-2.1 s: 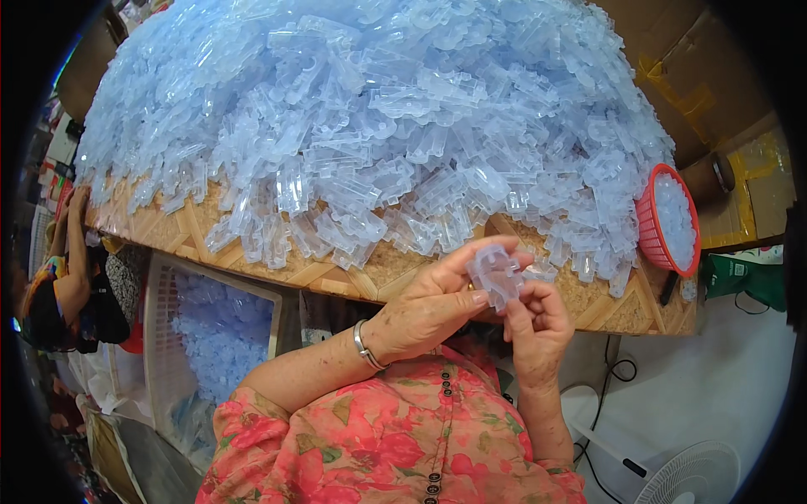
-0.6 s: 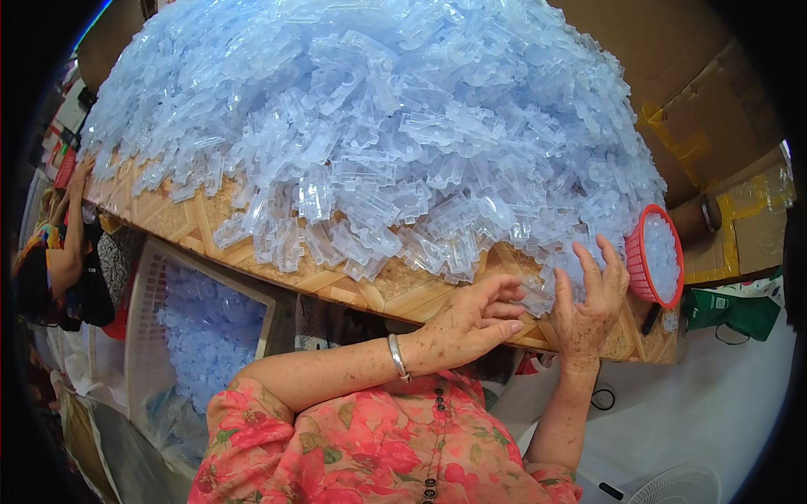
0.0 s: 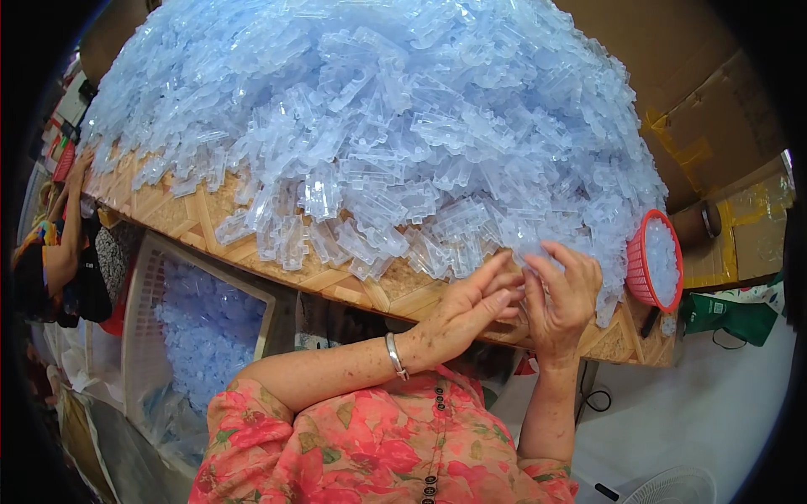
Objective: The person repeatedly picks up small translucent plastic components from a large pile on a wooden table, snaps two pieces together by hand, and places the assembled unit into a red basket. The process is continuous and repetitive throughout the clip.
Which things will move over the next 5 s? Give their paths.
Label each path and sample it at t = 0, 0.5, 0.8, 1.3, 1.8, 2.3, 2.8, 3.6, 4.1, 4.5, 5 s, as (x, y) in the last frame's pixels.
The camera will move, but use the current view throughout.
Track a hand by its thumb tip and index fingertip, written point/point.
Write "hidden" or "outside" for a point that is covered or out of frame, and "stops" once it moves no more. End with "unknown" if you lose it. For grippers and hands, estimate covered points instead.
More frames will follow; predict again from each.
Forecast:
translucent plastic shell half: hidden (513, 289) (507, 293) (507, 281) (515, 289) (516, 283) (525, 286) (523, 302) (524, 292) (524, 299) (520, 297)
translucent plastic shell half: (541, 304) (541, 304) (541, 304) (540, 305) (573, 296) (537, 291) (538, 297) (532, 305) (532, 297) (533, 303) (546, 313)
left hand: (504, 293)/(509, 250) (491, 263)/(520, 263) (485, 255)/(525, 272) (490, 261)/(515, 256) (505, 281)/(519, 266) (506, 281)/(524, 257) (512, 307)/(531, 260) (514, 308)/(527, 273) (514, 301)/(522, 266) (513, 294)/(521, 275) (510, 293)/(527, 276)
right hand: (529, 271)/(533, 257) (524, 317)/(548, 291) (539, 314)/(557, 294) (539, 320)/(551, 308) (588, 300)/(589, 281) (523, 311)/(535, 298) (541, 303)/(531, 308) (499, 327)/(551, 272) (516, 315)/(548, 281) (504, 344)/(544, 279) (507, 345)/(560, 282)

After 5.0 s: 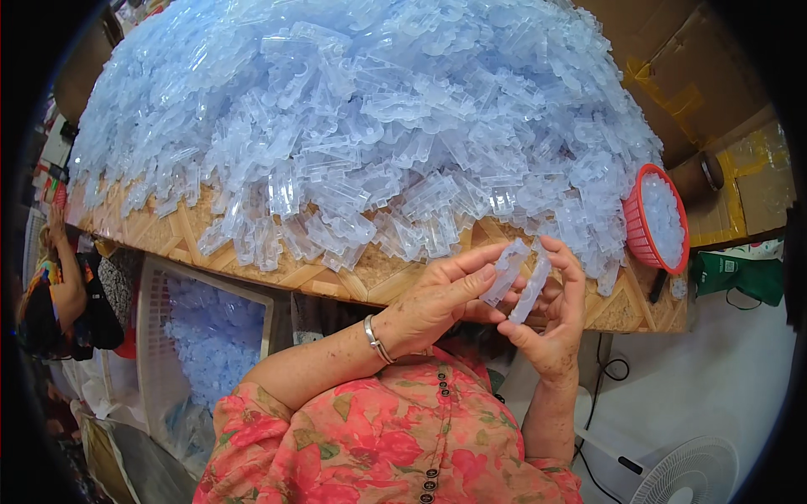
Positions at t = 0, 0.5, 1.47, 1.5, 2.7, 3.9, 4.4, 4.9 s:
translucent plastic shell half: (504, 272) (515, 278) (509, 281) (508, 282) (513, 289) (504, 274) stops
translucent plastic shell half: (531, 287) (521, 281) (513, 284) (511, 285) (515, 292) (506, 278) stops
small round translucent plastic cap: hidden hidden hidden hidden hidden (667, 222) (544, 291) (502, 275)
left hand: (491, 268)/(512, 248) (495, 278)/(518, 254) (495, 288)/(513, 251) (495, 289)/(513, 252) (500, 305)/(520, 266) (487, 292)/(503, 256) stops
right hand: (495, 325)/(549, 251) (484, 312)/(543, 247) (478, 311)/(529, 250) (478, 311)/(528, 251) (512, 303)/(528, 267) (657, 214)/(662, 210) (541, 299)/(545, 279) (506, 288)/(513, 263)

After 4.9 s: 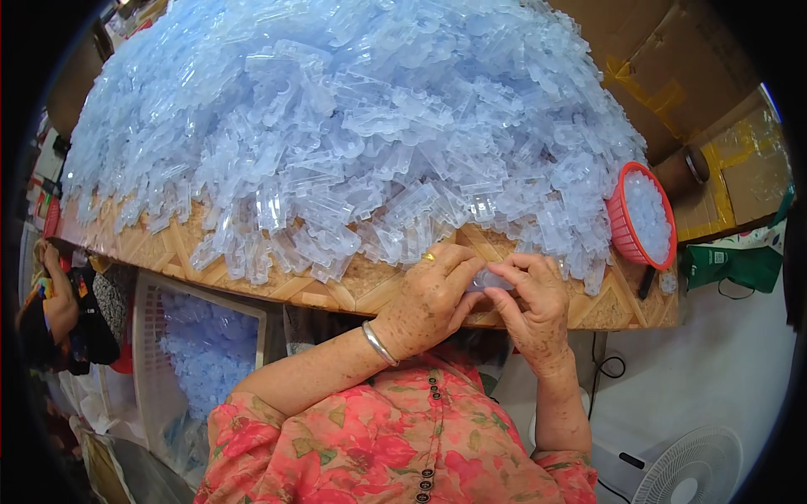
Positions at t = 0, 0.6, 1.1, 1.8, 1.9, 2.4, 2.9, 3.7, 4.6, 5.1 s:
translucent plastic shell half: (489, 280) (499, 285) (499, 291) (504, 294) (492, 304) hidden hidden hidden hidden hidden
translucent plastic shell half: (492, 282) (501, 287) (502, 294) (507, 296) (495, 306) hidden hidden hidden hidden hidden
translucent plastic shell half: hidden hidden hidden hidden hidden hidden hidden hidden (565, 247) (501, 271)
left hand: (475, 294)/(484, 260) (480, 296)/(493, 266) (493, 282)/(498, 273) (495, 285)/(502, 277) (485, 299)/(494, 286) (243, 373)/(231, 354) (444, 316)/(448, 279) (472, 266)/(485, 240) (473, 267)/(480, 255) (476, 266)/(476, 269)
right hand: (490, 292)/(496, 267) (500, 287)/(515, 259) (505, 274)/(505, 279) (508, 271)/(506, 280) (519, 271)/(509, 274) (501, 283)/(497, 281) (464, 232)/(478, 202) (474, 296)/(498, 279) (548, 258)/(576, 234) (492, 297)/(501, 263)

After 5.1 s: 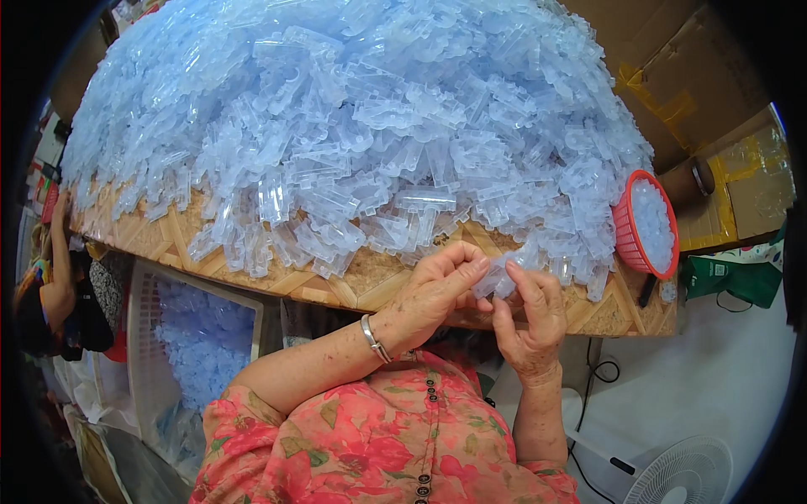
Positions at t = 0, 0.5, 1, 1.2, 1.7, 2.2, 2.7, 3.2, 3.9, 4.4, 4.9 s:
translucent plastic shell half: (489, 278) (496, 273) (505, 272) (509, 276) (509, 275) (504, 277) (503, 277) (501, 274) (503, 275) (503, 274) (527, 290)
translucent plastic shell half: (507, 273) (509, 262) (511, 275) (514, 280) (513, 279) (508, 281) (507, 280) (505, 278) (507, 278) (507, 276) (529, 294)
left hand: (482, 267)/(482, 270) (481, 277)/(476, 273) (493, 285)/(505, 245) (493, 288)/(508, 248) (490, 287)/(507, 245) (483, 282)/(502, 250) (485, 280)/(505, 253) (482, 284)/(500, 245) (483, 291)/(503, 249) (485, 298)/(505, 244) (505, 291)/(528, 265)
right hand: (496, 298)/(508, 265) (483, 303)/(513, 257) (477, 308)/(533, 241) (479, 307)/(532, 246) (483, 303)/(533, 249) (479, 302)/(528, 250) (476, 305)/(527, 251) (469, 301)/(522, 250) (469, 299)/(528, 248) (466, 297)/(529, 248) (498, 317)/(561, 266)

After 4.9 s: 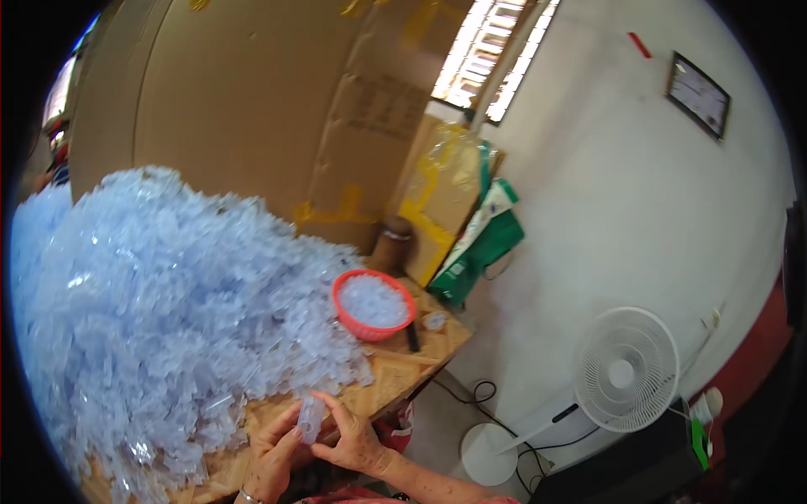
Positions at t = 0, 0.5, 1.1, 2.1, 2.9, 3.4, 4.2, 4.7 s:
translucent plastic shell half: (310, 417) (309, 432) (298, 424) (291, 414) (291, 419) (292, 418) (292, 417) (300, 415)
translucent plastic shell half: (313, 418) (311, 434) (301, 425) (293, 414) (294, 419) (295, 419) (295, 417) (303, 416)
left hand: (295, 427)/(299, 403) (297, 434)/(300, 418) (299, 439)/(291, 407) (279, 426)/(276, 396) (283, 433)/(280, 405) (285, 432)/(283, 405) (295, 438)/(277, 404) (296, 436)/(289, 405)
right hand: (312, 444)/(316, 389) (309, 454)/(315, 400) (294, 442)/(307, 396) (283, 440)/(295, 387) (285, 445)/(291, 391) (287, 442)/(294, 391) (292, 446)/(295, 391) (290, 442)/(300, 386)

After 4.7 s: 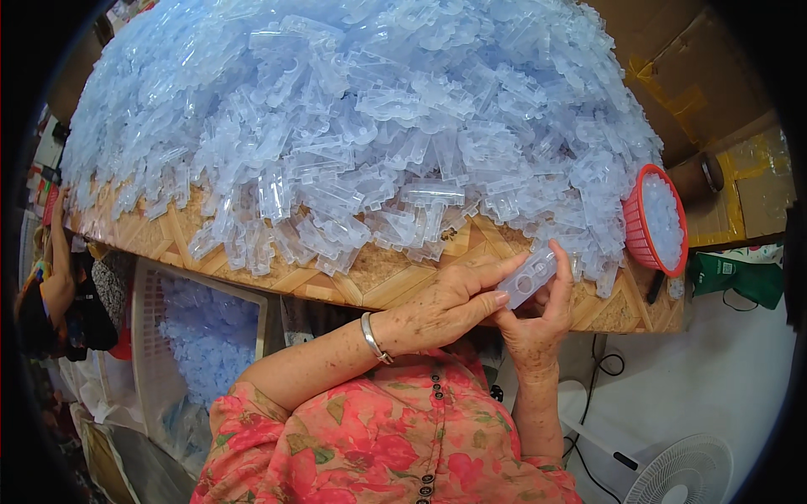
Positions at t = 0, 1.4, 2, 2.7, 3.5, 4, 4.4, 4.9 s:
left hand: (506, 299)/(524, 254) (504, 282)/(523, 236) (507, 277)/(527, 241) (502, 280)/(519, 239) (498, 296)/(521, 247) (502, 288)/(524, 250) (499, 276)/(527, 253) (499, 292)/(515, 255)
right hand: (483, 291)/(553, 242) (495, 288)/(547, 250) (485, 294)/(541, 247) (477, 295)/(534, 248) (482, 302)/(538, 244) (477, 300)/(541, 246) (479, 297)/(545, 248) (492, 296)/(533, 250)

